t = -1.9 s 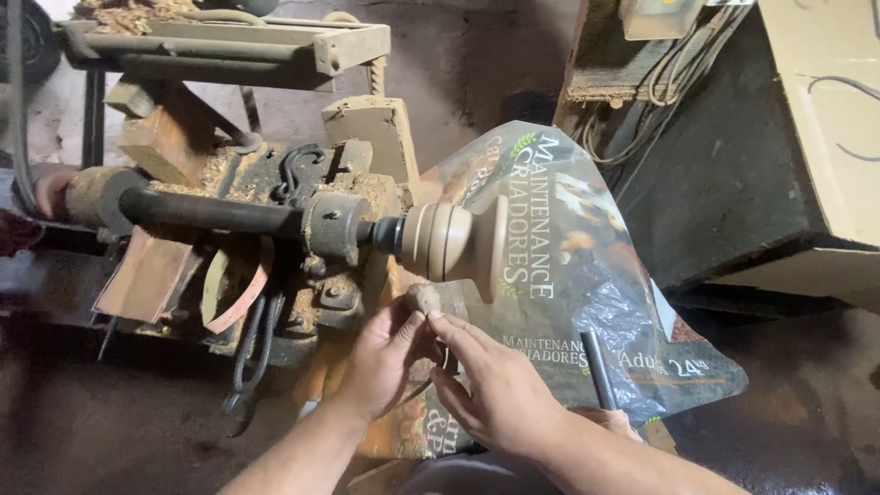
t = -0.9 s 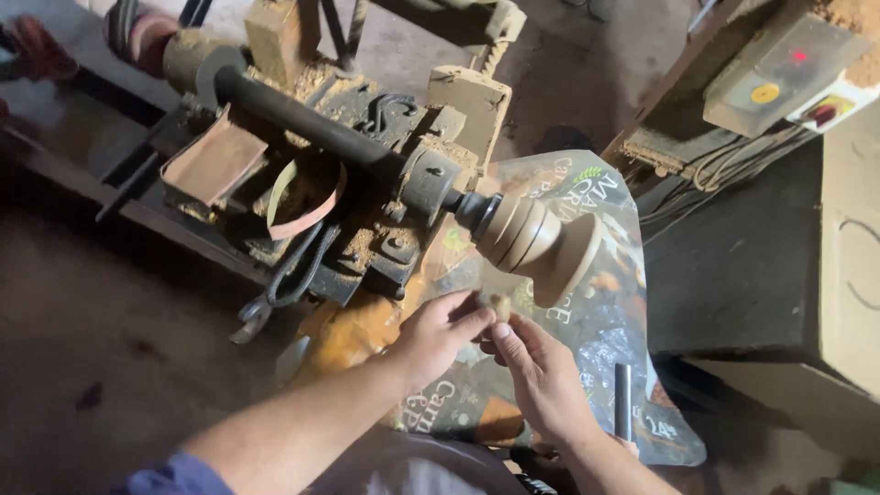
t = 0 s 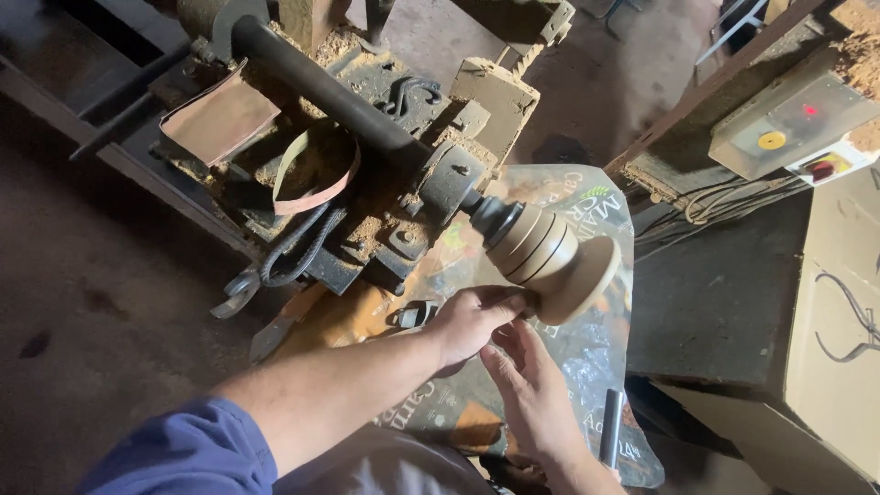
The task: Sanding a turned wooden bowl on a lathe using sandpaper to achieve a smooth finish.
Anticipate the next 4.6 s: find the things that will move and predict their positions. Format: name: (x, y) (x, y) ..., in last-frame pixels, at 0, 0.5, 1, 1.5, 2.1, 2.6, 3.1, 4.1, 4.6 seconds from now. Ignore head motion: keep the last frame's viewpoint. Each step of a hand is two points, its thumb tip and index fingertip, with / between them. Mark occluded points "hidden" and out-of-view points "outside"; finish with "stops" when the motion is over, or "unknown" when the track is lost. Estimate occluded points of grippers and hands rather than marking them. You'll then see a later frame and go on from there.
small folded sandpaper piece: (527, 302) (527, 300) (522, 297) (513, 294) (537, 301) (554, 312) (545, 322) (557, 340) (540, 329)
left hand: (521, 301)/(534, 306) (516, 302)/(529, 305) (509, 298)/(527, 301) (502, 293)/(519, 299) (523, 301)/(524, 324) (547, 310)/(546, 316) (538, 322)/(529, 334) (536, 330)/(544, 346) (532, 329)/(533, 344)
right hand: (486, 344)/(492, 315) (483, 335)/(485, 307) (487, 330)/(494, 303) (478, 329)/(481, 297) (498, 337)/(504, 309) (516, 343)/(502, 328) (519, 354)/(516, 348) (522, 345)/(525, 378) (507, 354)/(505, 347)

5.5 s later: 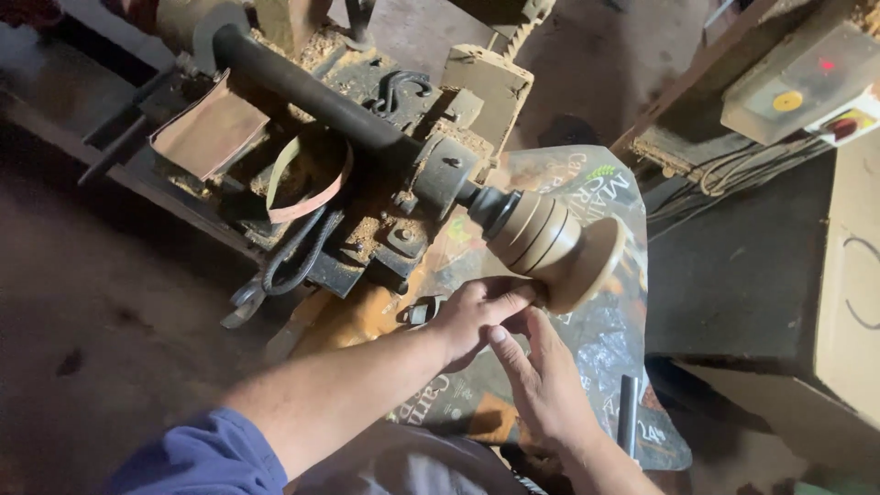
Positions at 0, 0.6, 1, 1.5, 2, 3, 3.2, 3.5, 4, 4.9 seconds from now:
small folded sandpaper piece: (538, 293) (514, 287) (512, 288) (542, 293) (546, 307) (557, 345) (571, 352) (602, 367) (612, 309) (600, 292)
dark looped sandpaper strip: hidden hidden hidden hidden hidden hidden hidden hidden (497, 375) (466, 358)
left hand: (526, 298)/(535, 302) (506, 289)/(513, 288) (504, 290)/(511, 289) (533, 293)/(521, 295) (547, 309)/(544, 318) (554, 362)/(556, 333) (566, 380)/(572, 332) (573, 387)/(615, 343) (512, 404)/(522, 365) (463, 398)/(468, 370)
right hand: (495, 328)/(496, 325) (469, 334)/(475, 303) (466, 338)/(477, 296) (498, 335)/(496, 320) (501, 345)/(511, 348) (584, 338)/(580, 375) (600, 351)/(573, 369) (625, 382)/(584, 338) (612, 317)/(612, 283) (594, 303)/(599, 271)

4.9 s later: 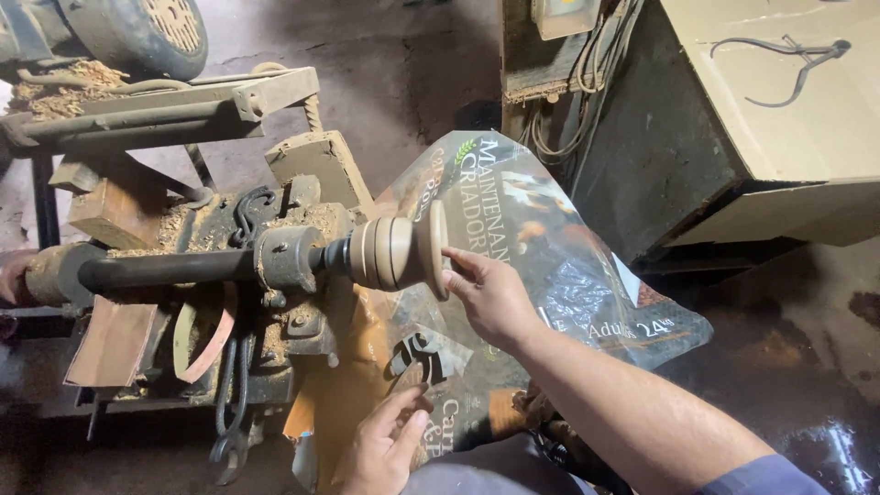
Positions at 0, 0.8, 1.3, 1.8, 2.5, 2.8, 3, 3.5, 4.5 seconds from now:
small folded sandpaper piece: (450, 264) (448, 261) (449, 270) (453, 277) (457, 282) (459, 285) (459, 285) (457, 286) hidden
left hand: (420, 417)/(419, 390) (421, 423)/(423, 398) (425, 428)/(427, 402) (427, 431)/(430, 405) (426, 436)/(427, 408) (424, 439)/(426, 410) (424, 438)/(426, 411) (418, 434)/(420, 408) unknown
right hand: (444, 277)/(443, 247) (440, 271)/(440, 241) (445, 281)/(446, 249) (446, 288)/(446, 262) (451, 292)/(451, 270) stops

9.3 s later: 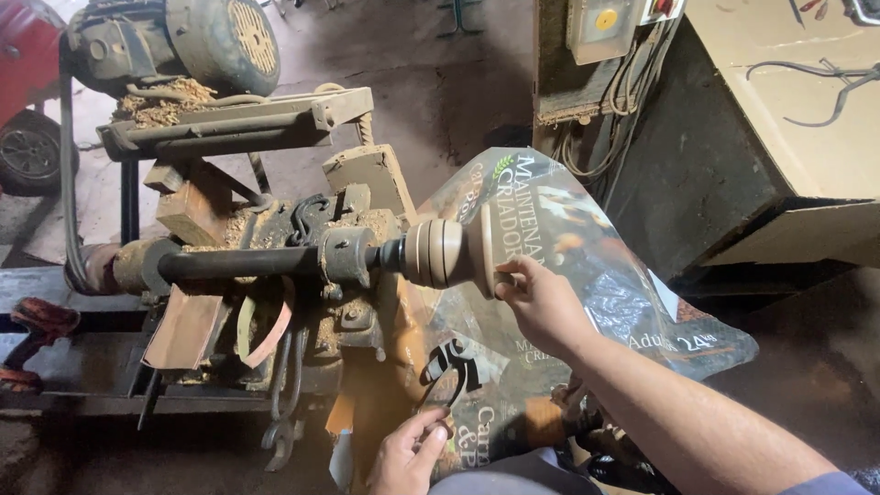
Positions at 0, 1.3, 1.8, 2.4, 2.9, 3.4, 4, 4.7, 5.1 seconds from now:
small folded sandpaper piece: (502, 279) (483, 316) (479, 322) (491, 309) (487, 310) (468, 312) (451, 294) (447, 294) (442, 294)
dark looped sandpaper strip: (441, 391) (417, 377) (407, 390) (408, 384) (411, 385) (391, 390) hidden hidden hidden
left hand: (440, 429)/(445, 409) (489, 335)/(490, 331) (483, 341)/(476, 314) (498, 323)/(501, 310) (489, 329)/(496, 314) (466, 327)/(482, 326) (455, 303)/(460, 296) (453, 300)/(461, 288) (443, 297)/(455, 290)
right hand: (499, 287)/(497, 273) (494, 317)/(495, 319) (479, 320)/(476, 313) (479, 306)/(471, 313) (477, 307)/(470, 313) (464, 317)/(456, 326) (448, 329)/(446, 321) (439, 342)/(436, 327) (429, 339)/(430, 325)

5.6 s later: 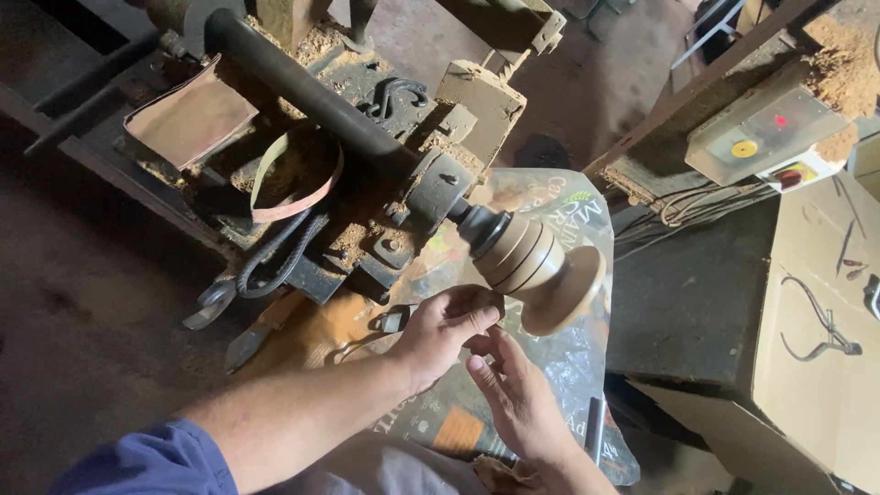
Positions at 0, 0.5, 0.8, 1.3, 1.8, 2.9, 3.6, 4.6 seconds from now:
small folded sandpaper piece: (494, 305) (513, 314) (514, 324) (533, 346) (516, 312) (465, 282) (461, 274) (494, 297)
left hand: (494, 313)/(491, 294) (515, 322)/(511, 329) (522, 334)/(525, 325) (533, 346)/(534, 347) (520, 322)/(522, 306) (473, 292)/(469, 283) (468, 281)/(457, 272) (500, 307)/(466, 292)
right hand: (471, 357)/(466, 333) (478, 359)/(477, 322) (488, 365)/(482, 345) (506, 367)/(507, 369) (481, 358)/(481, 326) (438, 337)/(445, 302) (434, 340)/(448, 293) (469, 348)/(474, 331)

